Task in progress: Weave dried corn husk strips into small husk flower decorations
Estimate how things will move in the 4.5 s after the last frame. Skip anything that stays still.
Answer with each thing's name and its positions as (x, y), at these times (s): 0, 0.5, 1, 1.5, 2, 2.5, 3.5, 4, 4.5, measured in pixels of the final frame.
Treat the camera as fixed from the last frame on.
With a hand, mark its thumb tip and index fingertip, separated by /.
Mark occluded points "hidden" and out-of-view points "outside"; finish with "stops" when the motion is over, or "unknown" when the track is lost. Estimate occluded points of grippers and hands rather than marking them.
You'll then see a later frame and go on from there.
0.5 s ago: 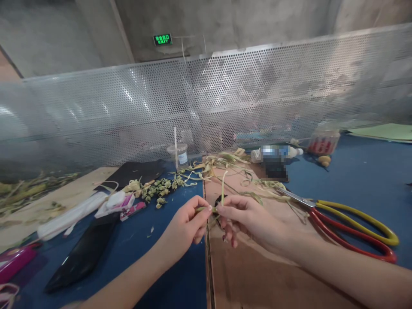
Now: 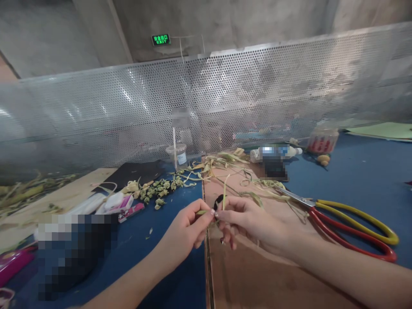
knotted green corn husk strip: (216, 213) (217, 210) (217, 213) (216, 213) (218, 213) (219, 214) (224, 209) (224, 210) (219, 210)
left hand: (213, 210)/(210, 224) (211, 208)/(210, 215) (220, 219)/(222, 215) (217, 218)/(218, 218) (216, 218)/(205, 201) (214, 214)/(202, 193) (217, 217)/(212, 202) (220, 224)/(218, 210) (216, 217)/(219, 209)
right hand: (218, 214)/(223, 219) (223, 211)/(213, 209) (222, 211)/(211, 193) (222, 213)/(210, 193) (224, 208)/(216, 214) (221, 219)/(218, 217) (224, 205)/(226, 210) (223, 214)/(225, 215) (224, 201)/(218, 209)

